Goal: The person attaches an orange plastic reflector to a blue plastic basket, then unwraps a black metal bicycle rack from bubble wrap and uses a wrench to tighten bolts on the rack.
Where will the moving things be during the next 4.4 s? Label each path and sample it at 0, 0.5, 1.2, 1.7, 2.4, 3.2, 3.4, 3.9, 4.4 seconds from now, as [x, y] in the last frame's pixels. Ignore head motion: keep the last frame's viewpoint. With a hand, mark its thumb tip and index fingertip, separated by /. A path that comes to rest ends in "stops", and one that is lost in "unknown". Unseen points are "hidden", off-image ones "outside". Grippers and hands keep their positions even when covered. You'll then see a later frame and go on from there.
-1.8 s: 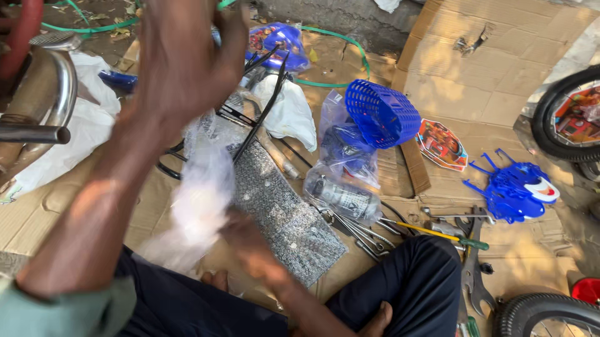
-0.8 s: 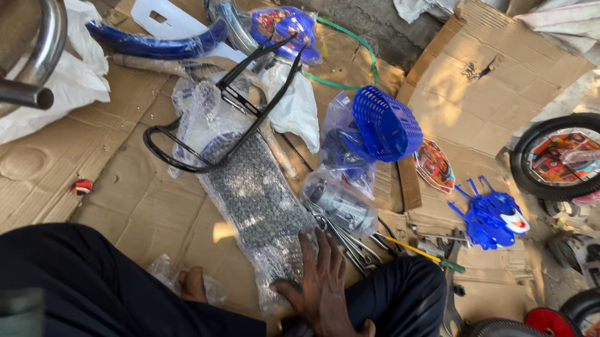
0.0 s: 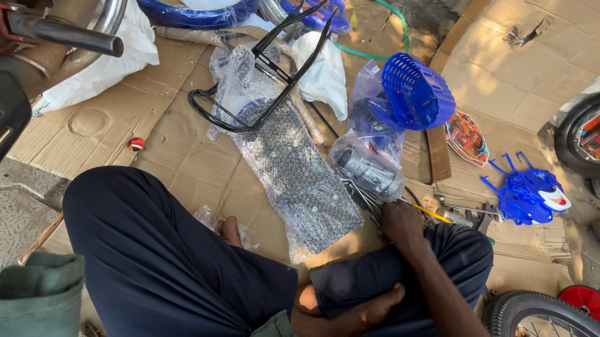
bubble-wrapped seat pad: [295, 178] [295, 178] [295, 178] [297, 186] [361, 104] [316, 97] [312, 117] [316, 122] [312, 137]
black metal bicycle rack: [262, 75] [262, 75] [262, 75] [275, 78] [303, 36] stops
bottle in a clear bag: [367, 171] [377, 159] [393, 154] stops
three-way metal socket wrench: [367, 201] [389, 194] [392, 189] [410, 194] stops
left hand: [393, 314]/[384, 311] [408, 320]/[398, 315] [300, 14]/[293, 27] [215, 89]/[210, 85] [263, 80]/[241, 76] [296, 79]/[288, 80] [286, 66]/[299, 68] [316, 98]/[309, 75] [317, 104]/[309, 93]
right hand: [382, 223]/[386, 212] [409, 209]/[415, 201] [400, 168]/[403, 168] [297, 175]/[317, 155] [395, 109]/[387, 102] [340, 146]/[328, 147] [351, 110]/[371, 87] [337, 101]/[350, 92] [340, 109]/[344, 105]

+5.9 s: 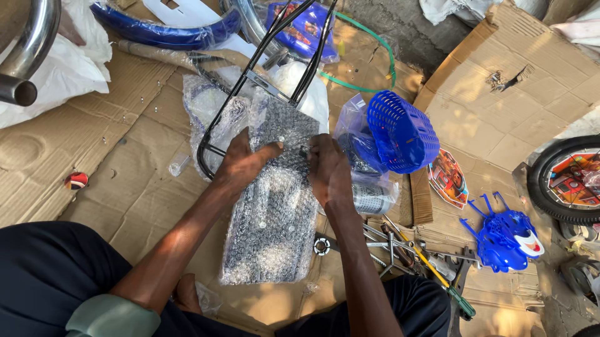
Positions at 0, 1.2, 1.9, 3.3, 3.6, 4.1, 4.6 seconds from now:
bubble-wrapped seat pad: [275, 192] [275, 194] [272, 194] [271, 200] [268, 200] [270, 207] [270, 211]
left hand: [281, 147]/[267, 124] [277, 151]/[255, 137] [273, 149]/[254, 139] [274, 142]/[257, 143] [270, 139]/[262, 149] [272, 143]/[268, 152] [284, 167]/[274, 148]
right hand: [312, 150]/[314, 143] [309, 153]/[305, 142] [303, 151]/[305, 146] [278, 152]/[279, 136] [281, 144]/[282, 139] [281, 166]/[280, 162] [292, 152]/[292, 150]

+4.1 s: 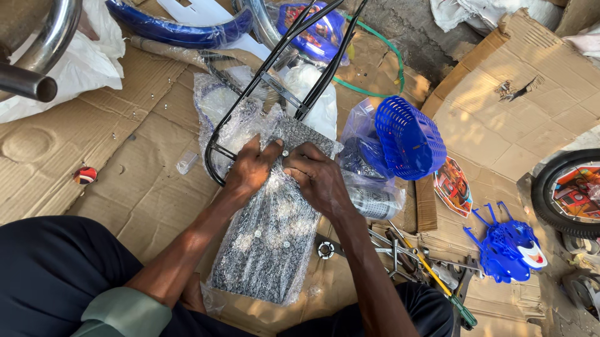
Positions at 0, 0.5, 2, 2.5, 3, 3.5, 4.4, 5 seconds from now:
bubble-wrapped seat pad: [272, 211] [272, 215] [274, 208] [274, 211] [276, 208] [292, 124] [191, 50] [341, 159]
black metal bicycle rack: [274, 92] [274, 92] [274, 92] [274, 92] [274, 92] [306, 98] [374, 112] [369, 183]
left hand: [277, 146]/[271, 155] [287, 171]/[277, 151] [284, 158]/[288, 151] [284, 158]/[283, 152] [283, 153]/[277, 141] [254, 84]/[247, 72] outside/[64, 14] [317, 87]/[318, 83]
right hand: [286, 171]/[285, 166] [297, 157]/[297, 154] [299, 156]/[306, 150] [299, 157]/[300, 150] [324, 143]/[326, 137] [342, 183]/[343, 177] [437, 129]/[421, 130] [488, 140]/[444, 146]

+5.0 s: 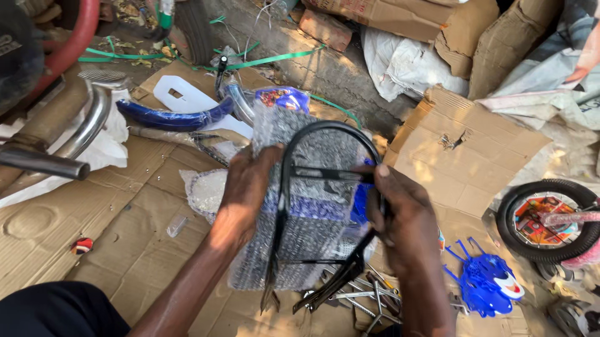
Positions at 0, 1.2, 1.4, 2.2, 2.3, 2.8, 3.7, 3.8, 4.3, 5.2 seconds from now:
bubble-wrapped seat pad: [302, 197] [293, 182] [288, 184] [286, 184] [286, 182] [289, 181] [305, 178] [306, 161] [251, 188] [230, 207]
black metal bicycle rack: [323, 211] [304, 195] [307, 197] [301, 200] [298, 199] [296, 199] [315, 194] [309, 182] [251, 210] [205, 224]
left hand: [275, 147]/[279, 144] [264, 127]/[271, 127] [269, 137]/[258, 138] [260, 144]/[265, 146] [257, 144]/[264, 146] [257, 146]/[262, 149] [297, 179]/[266, 148] [292, 178]/[264, 132] [287, 168]/[250, 115] [268, 190]/[250, 153]
right hand: [395, 168]/[372, 176] [324, 172]/[343, 143] [328, 176]/[353, 140] [319, 172]/[347, 137] [320, 171]/[345, 132] [348, 162]/[349, 143] [372, 156]/[370, 169] [374, 161]/[370, 171] [325, 176]/[309, 177] [306, 224]/[304, 223]

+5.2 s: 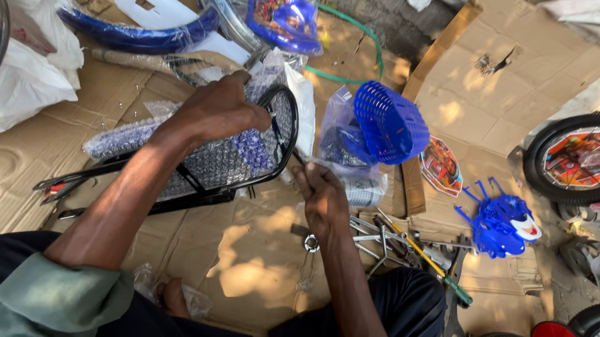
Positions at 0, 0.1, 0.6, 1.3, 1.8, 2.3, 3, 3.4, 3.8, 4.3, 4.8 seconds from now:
bubble-wrapped seat pad: [217, 150] [215, 152] [218, 153] [216, 152] [218, 153] [219, 154] [221, 156] [223, 154] [221, 155] [223, 161] [223, 160]
left hand: [263, 129]/[240, 81] [262, 131]/[239, 81] [262, 133]/[239, 81] [260, 132]/[239, 86] [265, 133]/[242, 89] [265, 134]/[242, 94] [269, 137]/[244, 90] [266, 136]/[243, 87] [267, 139]/[245, 85] stops
right hand: [311, 169]/[309, 168] [311, 161]/[307, 163] [282, 148]/[287, 143] [280, 143]/[286, 144] [281, 148]/[288, 141] [284, 145]/[288, 143] [285, 151]/[289, 146] [286, 146]/[290, 146] [304, 132]/[303, 131] [281, 132]/[283, 121] [281, 133]/[282, 122]

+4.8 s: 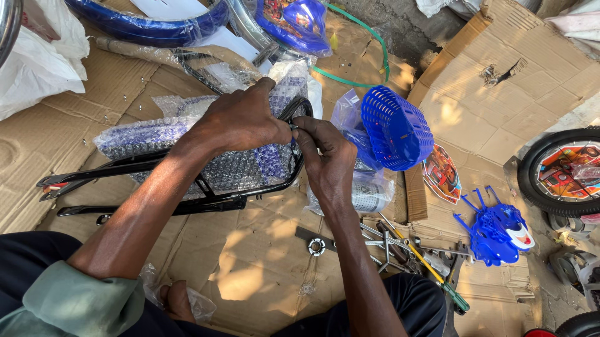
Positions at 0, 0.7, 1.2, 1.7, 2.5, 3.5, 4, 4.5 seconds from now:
bubble-wrapped seat pad: [236, 157] [235, 151] [234, 155] [235, 155] [240, 154] [316, 40] [264, 90] [255, 117]
black metal bicycle rack: [200, 174] [200, 170] [199, 173] [202, 176] [204, 174] [304, 82] [253, 129] [228, 150]
left hand: [284, 143]/[262, 86] [290, 142]/[262, 88] [292, 142]/[264, 86] [290, 141]/[264, 87] [290, 139]/[268, 81] [285, 93]/outside [275, 125]/[262, 34] [274, 149]/[270, 78]
right hand: [297, 134]/[298, 123] [297, 131]/[303, 128] [297, 130]/[305, 130] [298, 131]/[305, 129] [304, 126]/[311, 125] [307, 117]/[356, 70] [291, 136]/[331, 117] [308, 159]/[310, 151]

